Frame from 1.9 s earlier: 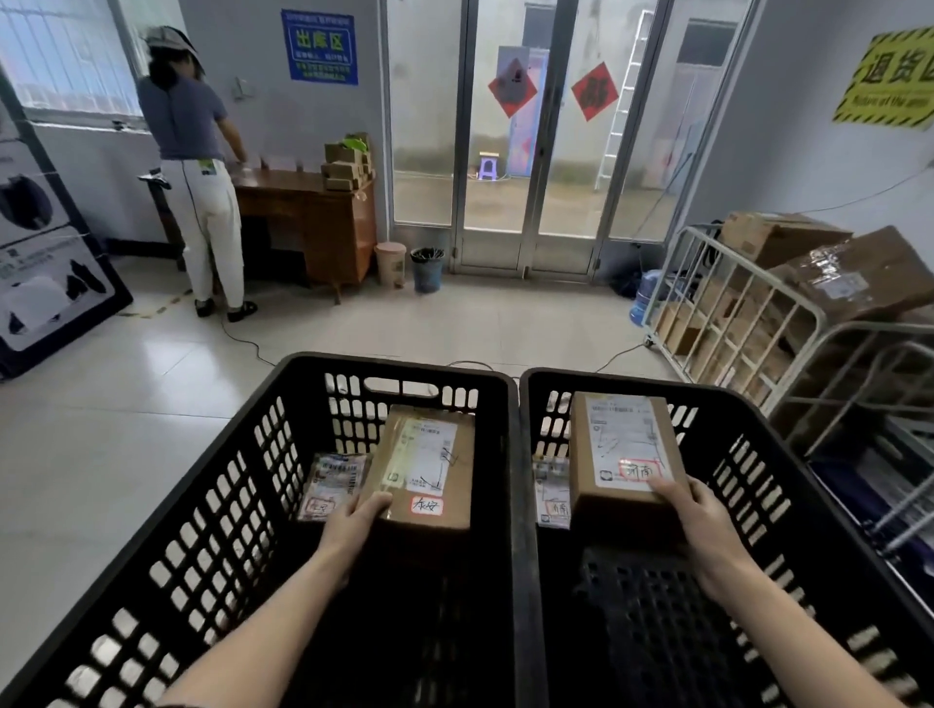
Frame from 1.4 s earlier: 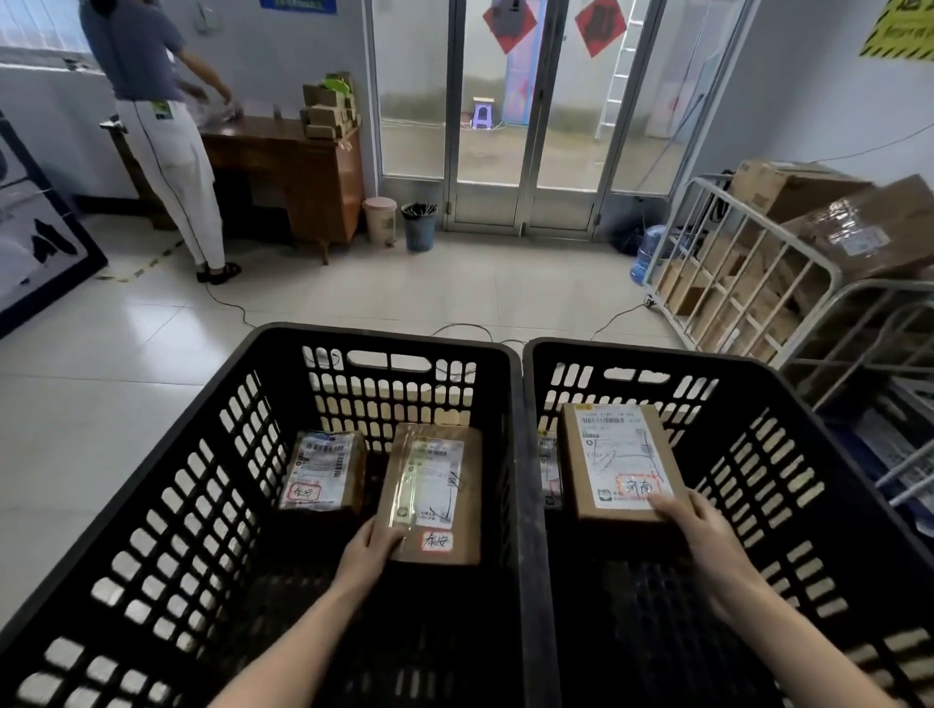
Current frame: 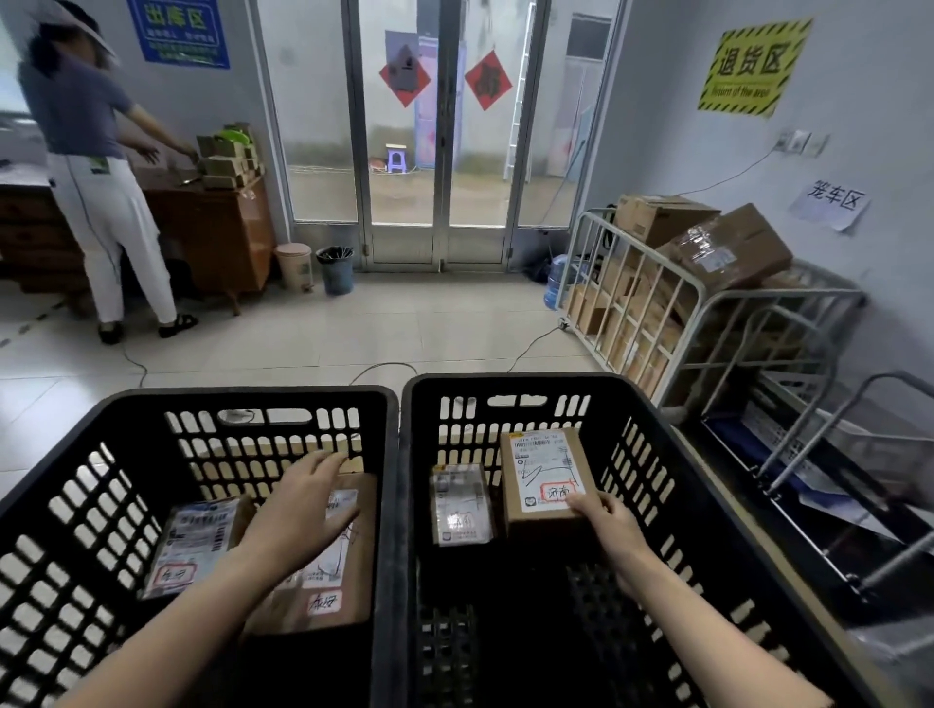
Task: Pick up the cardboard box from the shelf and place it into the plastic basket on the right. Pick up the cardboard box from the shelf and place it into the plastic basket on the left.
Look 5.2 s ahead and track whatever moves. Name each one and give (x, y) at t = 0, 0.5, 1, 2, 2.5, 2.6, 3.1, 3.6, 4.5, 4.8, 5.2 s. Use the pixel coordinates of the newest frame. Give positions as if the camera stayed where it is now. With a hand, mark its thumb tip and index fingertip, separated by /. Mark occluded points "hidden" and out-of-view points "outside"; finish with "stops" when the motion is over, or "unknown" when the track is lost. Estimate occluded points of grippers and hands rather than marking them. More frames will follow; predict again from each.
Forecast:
small cardboard box with scribbled label: (544, 476) (540, 495) (523, 506) (529, 511) (529, 511) (529, 511) (529, 511) (529, 511) hidden hidden hidden
left hand: (361, 497)/(346, 442) (452, 460)/(439, 415) (488, 477)/(483, 426) (480, 506)/(472, 444) (480, 611)/(476, 531) (486, 666)/(488, 570) outside unknown
right hand: (565, 497)/(575, 495) (557, 512)/(574, 507) (534, 527)/(551, 491) (533, 504)/(551, 449) (616, 635)/(645, 533) (646, 698)/(681, 577) unknown

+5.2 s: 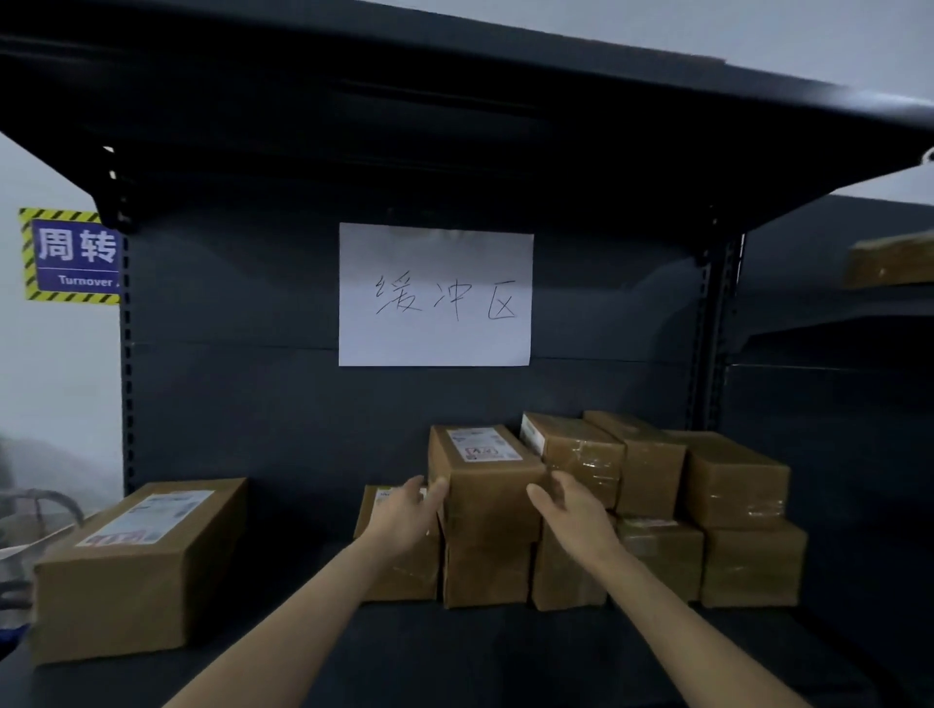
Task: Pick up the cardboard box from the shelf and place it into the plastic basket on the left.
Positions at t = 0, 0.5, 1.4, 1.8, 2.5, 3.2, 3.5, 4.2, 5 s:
medium cardboard box with white label: (486, 479) (457, 493) (270, 551) (285, 548) (280, 522) (280, 522) (280, 522) (279, 522) (259, 518)
small cardboard box with white label: (400, 552) (400, 552) (400, 552) (400, 552) (394, 538) (389, 522) (391, 554) (385, 536) (385, 512)
left hand: (447, 475)/(422, 474) (412, 459)/(412, 478) (238, 660)/(214, 556) (253, 617)/(228, 567) (356, 554)/(349, 526) (364, 555)/(351, 529) (358, 614)/(345, 554) (261, 569)/(248, 539) (250, 558)/(221, 528)
right hand: (528, 483)/(550, 464) (494, 480)/(501, 494) (295, 631)/(321, 551) (351, 591)/(365, 533) (409, 518)/(418, 497) (406, 548)/(419, 511) (405, 611)/(430, 552) (387, 586)/(410, 538) (391, 546)/(397, 524)

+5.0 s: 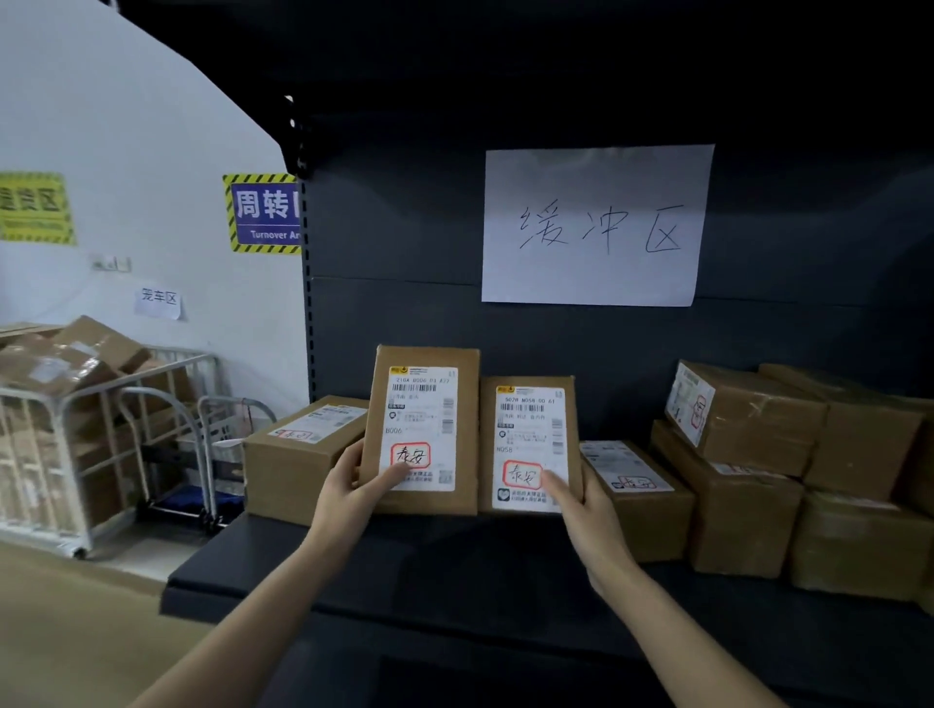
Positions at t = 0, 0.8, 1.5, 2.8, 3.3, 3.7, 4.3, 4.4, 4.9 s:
medium cardboard box with white label: (423, 431) (132, 482) hidden hidden hidden hidden hidden hidden hidden
small cardboard box with white label: (530, 444) (327, 458) outside hidden hidden outside outside outside hidden
left hand: (414, 465)/(388, 437) (116, 546)/(87, 504) unknown
right hand: (536, 476)/(541, 456) (344, 491)/(346, 455) outside unknown

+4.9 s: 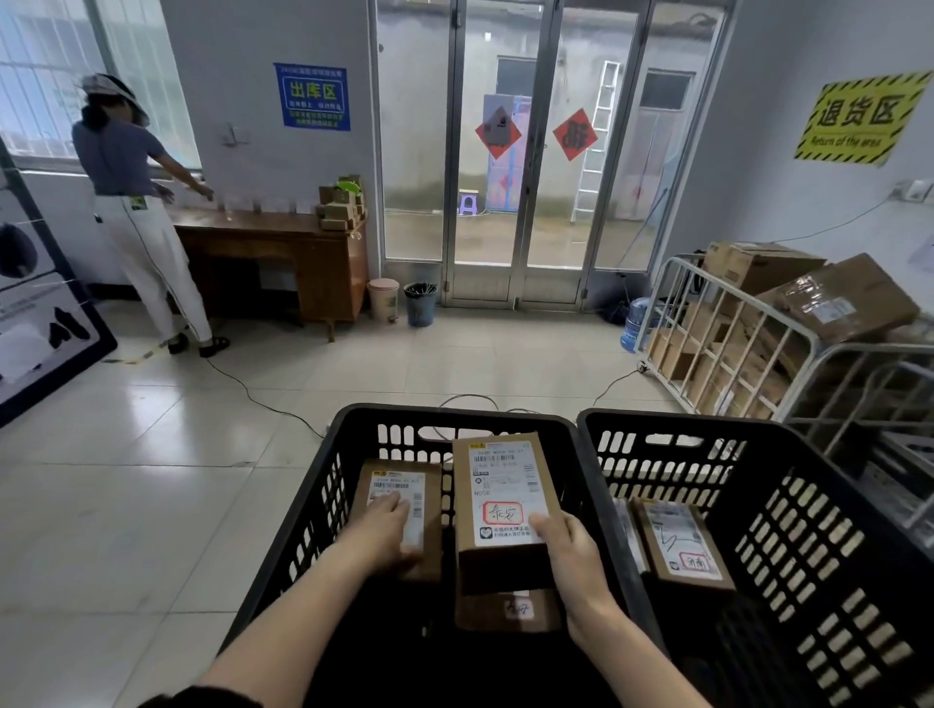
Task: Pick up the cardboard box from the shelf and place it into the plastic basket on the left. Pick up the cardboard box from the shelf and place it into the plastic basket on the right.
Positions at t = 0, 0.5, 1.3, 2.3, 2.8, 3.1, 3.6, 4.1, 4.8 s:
small cardboard box with white label: (504, 504) (505, 514) (506, 517) (509, 528) (509, 528) (509, 528) hidden hidden hidden
left hand: (425, 548)/(409, 487) (426, 544)/(411, 493) (422, 544)/(410, 486) (461, 566)/(445, 498) outside/(612, 624) outside unknown
right hand: (526, 514)/(529, 508) (527, 520)/(534, 521) (477, 529)/(490, 495) (504, 589)/(517, 522) outside/(744, 703) outside unknown

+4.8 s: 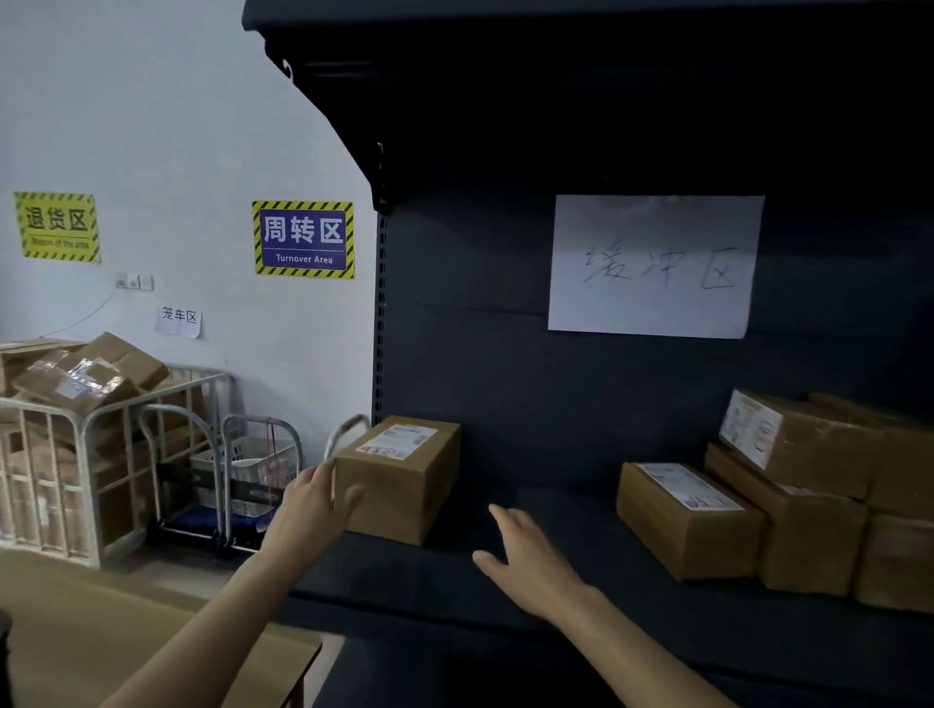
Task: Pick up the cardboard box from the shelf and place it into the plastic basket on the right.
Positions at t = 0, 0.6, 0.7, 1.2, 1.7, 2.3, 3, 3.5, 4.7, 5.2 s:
large cardboard box with white label: (398, 476) (407, 472) (414, 469) (501, 454) (511, 458) (511, 458) (511, 458) (506, 460) (423, 468) (149, 555)
narrow cardboard box with white label: (687, 518) (687, 518) (687, 518) (687, 518) (687, 518) (665, 519) (612, 491) (587, 483) (513, 476) (339, 519)
left hand: (359, 486)/(336, 460) (383, 453)/(381, 457) (389, 455)/(390, 447) (486, 511)/(462, 451) (540, 507)/(522, 456) (660, 495)/(655, 501) (580, 535)/(559, 486) (513, 517)/(479, 484) (407, 524)/(397, 497) (117, 650)/(102, 605)
right hand: (474, 546)/(489, 494) (432, 452)/(431, 463) (439, 460)/(439, 460) (522, 520)/(536, 464) (609, 485)/(618, 441) (685, 494)/(690, 489) (636, 539)/(648, 486) (601, 518)/(605, 487) (536, 499)/(535, 464) (354, 560)/(360, 510)

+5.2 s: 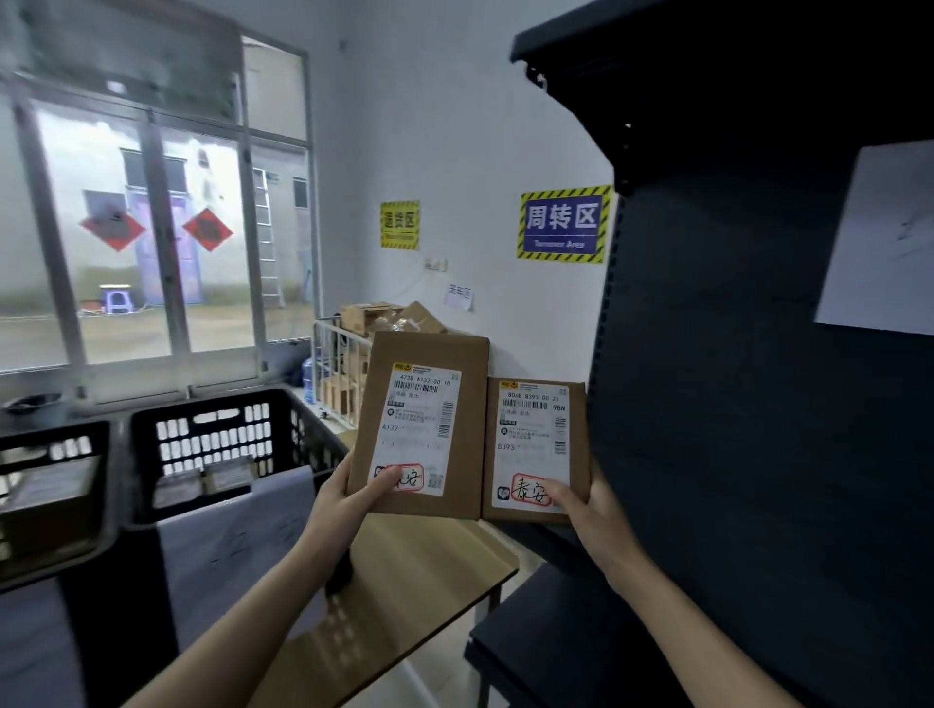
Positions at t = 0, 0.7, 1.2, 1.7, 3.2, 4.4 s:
large cardboard box with white label: (420, 425) (8, 442) outside outside outside outside
narrow cardboard box with white label: (537, 451) (205, 446) (64, 446) (45, 426) (26, 436) (5, 502)
left hand: (400, 471)/(397, 446) outside outside outside outside outside
right hand: (541, 482)/(553, 447) (192, 475)/(230, 429) (60, 474)/(91, 430) (61, 444)/(85, 410) (35, 440)/(65, 425) (14, 495)/(42, 490)

